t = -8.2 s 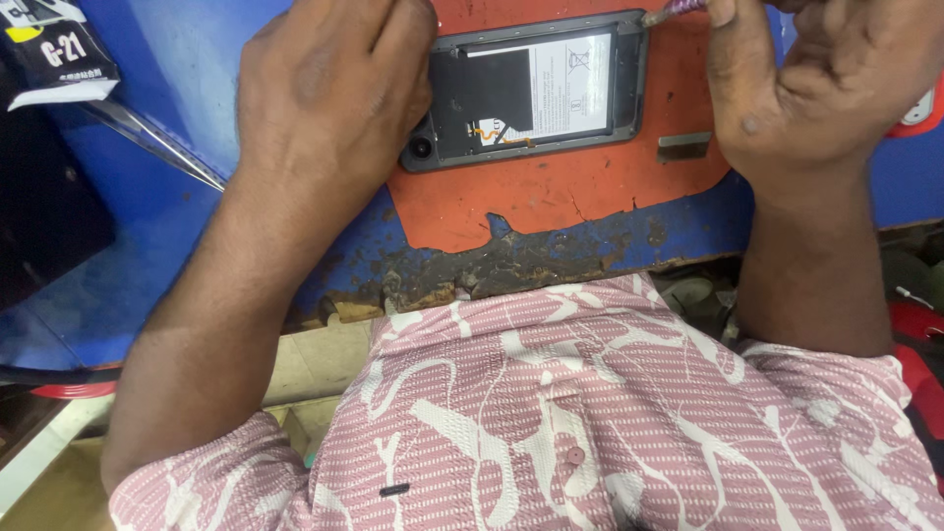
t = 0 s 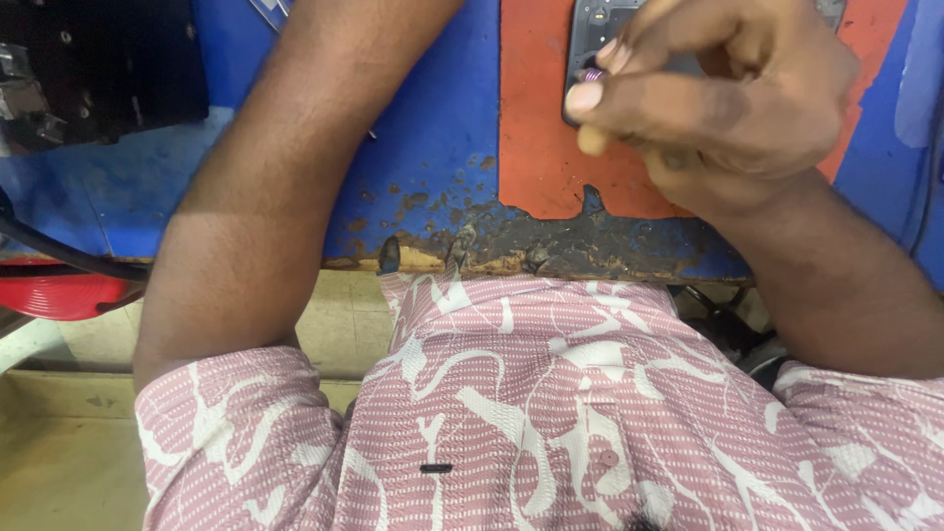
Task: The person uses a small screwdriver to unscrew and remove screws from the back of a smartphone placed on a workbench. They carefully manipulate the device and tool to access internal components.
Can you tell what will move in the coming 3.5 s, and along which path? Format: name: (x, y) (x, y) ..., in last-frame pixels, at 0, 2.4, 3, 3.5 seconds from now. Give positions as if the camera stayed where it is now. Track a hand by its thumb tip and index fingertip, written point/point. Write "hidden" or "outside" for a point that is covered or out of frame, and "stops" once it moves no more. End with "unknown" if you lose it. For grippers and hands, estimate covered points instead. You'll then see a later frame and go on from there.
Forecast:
small purple screwdriver: (593, 75) (671, 55) (664, 52) hidden
right hand: (662, 51)/(622, 35) (719, 59)/(680, 50) (705, 68)/(676, 61) (685, 72)/(649, 83)

